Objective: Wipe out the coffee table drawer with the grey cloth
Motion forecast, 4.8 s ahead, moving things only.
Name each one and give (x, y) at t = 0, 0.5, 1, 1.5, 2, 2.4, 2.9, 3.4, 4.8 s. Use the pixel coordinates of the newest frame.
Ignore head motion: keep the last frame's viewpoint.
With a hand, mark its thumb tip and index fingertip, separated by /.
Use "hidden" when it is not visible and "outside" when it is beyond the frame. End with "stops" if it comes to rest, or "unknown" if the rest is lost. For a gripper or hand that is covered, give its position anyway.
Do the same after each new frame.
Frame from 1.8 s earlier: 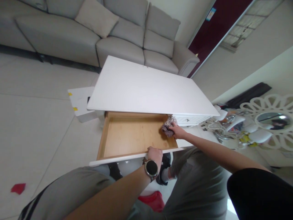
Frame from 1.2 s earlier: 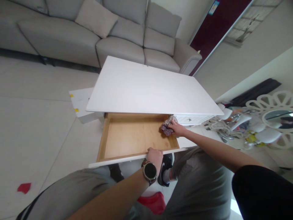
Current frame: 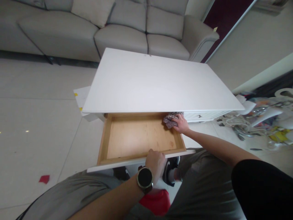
grey patterned cloth: (171, 120) (171, 120) (171, 120) (171, 120) (171, 120) (171, 120) (171, 120) (171, 120) (122, 135)
right hand: (173, 125)/(170, 120) (173, 125)/(171, 121) (173, 125)/(171, 121) (173, 125)/(171, 121) (173, 125)/(171, 121) (174, 125)/(171, 120) (173, 125)/(171, 121) (174, 125)/(171, 121) (121, 146)/(117, 140)

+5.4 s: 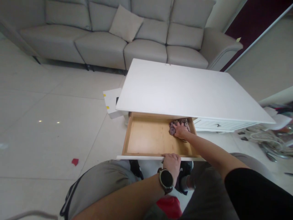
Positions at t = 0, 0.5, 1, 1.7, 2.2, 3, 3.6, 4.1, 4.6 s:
grey patterned cloth: (179, 127) (164, 127) (142, 125) (154, 124) (176, 136) (146, 141) (178, 141) (144, 140) (145, 133)
right hand: (175, 134)/(173, 125) (159, 132)/(158, 124) (134, 132)/(134, 126) (152, 133)/(148, 124) (171, 140)/(172, 130) (146, 150)/(140, 141) (183, 155)/(172, 139) (149, 151)/(138, 143) (146, 143)/(142, 133)

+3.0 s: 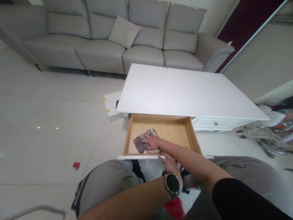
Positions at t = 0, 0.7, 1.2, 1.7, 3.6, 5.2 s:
grey patterned cloth: (146, 141) (178, 141) (145, 141) (145, 134) (183, 124) (146, 122)
left hand: (171, 161)/(171, 156) (174, 161)/(176, 153) (175, 161)/(175, 155) (176, 162)/(180, 156) (176, 161)/(179, 155) (178, 162)/(181, 155)
right hand: (146, 150)/(140, 142) (183, 154)/(172, 139) (149, 151)/(139, 144) (147, 144)/(142, 134) (180, 123)/(188, 117) (146, 130)/(143, 124)

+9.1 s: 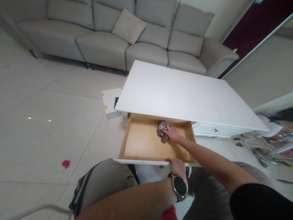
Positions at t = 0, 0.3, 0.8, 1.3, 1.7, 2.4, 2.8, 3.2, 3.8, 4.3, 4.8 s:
grey patterned cloth: (163, 131) (180, 132) (173, 135) (162, 136) (165, 135) (167, 135) (168, 130) (195, 130) (201, 141) (199, 148) (162, 132)
left hand: (180, 167)/(182, 162) (180, 166)/(182, 161) (183, 167)/(185, 162) (184, 170)/(185, 162) (168, 155)/(162, 152) (169, 143)/(165, 128) (163, 134)/(161, 129) (192, 129)/(188, 123) (196, 146)/(196, 140) (188, 146)/(192, 147) (162, 144)/(164, 129)
right hand: (168, 138)/(163, 133) (184, 130)/(181, 126) (179, 131)/(176, 129) (173, 145)/(168, 141) (183, 153)/(179, 154) (200, 144)/(193, 141) (205, 147)/(198, 143) (209, 143)/(201, 139) (206, 140)/(199, 137) (200, 138)/(193, 135) (202, 142)/(193, 138)

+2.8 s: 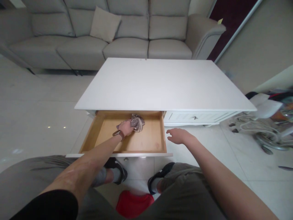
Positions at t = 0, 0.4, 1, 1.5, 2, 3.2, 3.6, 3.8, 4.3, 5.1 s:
grey patterned cloth: (135, 124) (162, 120) (164, 131) (158, 138) (128, 127) (153, 129) (145, 131) (127, 124) (123, 124) (142, 132)
left hand: (134, 128)/(133, 123) (163, 120)/(160, 114) (163, 137)/(165, 131) (152, 138)/(158, 138) (133, 139)/(137, 123) (159, 129)/(159, 124) (147, 135)/(149, 130) (132, 128)/(132, 121) (128, 135)/(130, 122) (143, 141)/(150, 135)
right hand: (169, 137)/(167, 133) (171, 133)/(168, 129) (165, 130)/(163, 128) (159, 128)/(156, 126) (159, 132)/(156, 129) (163, 128)/(162, 126) (162, 129)/(161, 127) (163, 130)/(162, 127) (165, 130)/(164, 127) (163, 131)/(162, 129)

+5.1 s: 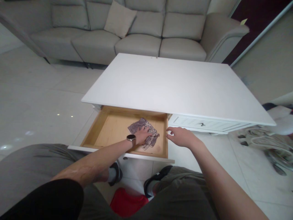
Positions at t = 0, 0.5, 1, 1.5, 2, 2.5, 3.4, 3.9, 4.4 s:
grey patterned cloth: (144, 132) (144, 126) (166, 121) (165, 139) (147, 127) (129, 129) (116, 128) (128, 146) (148, 149)
left hand: (144, 142)/(152, 136) (147, 129)/(147, 125) (172, 131)/(171, 121) (171, 151)/(172, 144) (146, 133)/(147, 130) (131, 137)/(132, 122) (114, 129)/(118, 124) (121, 149)/(129, 145) (152, 154)/(153, 149)
right hand: (167, 135)/(166, 132) (173, 137)/(170, 132) (172, 138)/(169, 134) (171, 137)/(168, 135) (170, 138)/(168, 134) (168, 140)/(166, 137) (165, 141)/(164, 137) (164, 139)/(162, 134) (161, 138)/(159, 133)

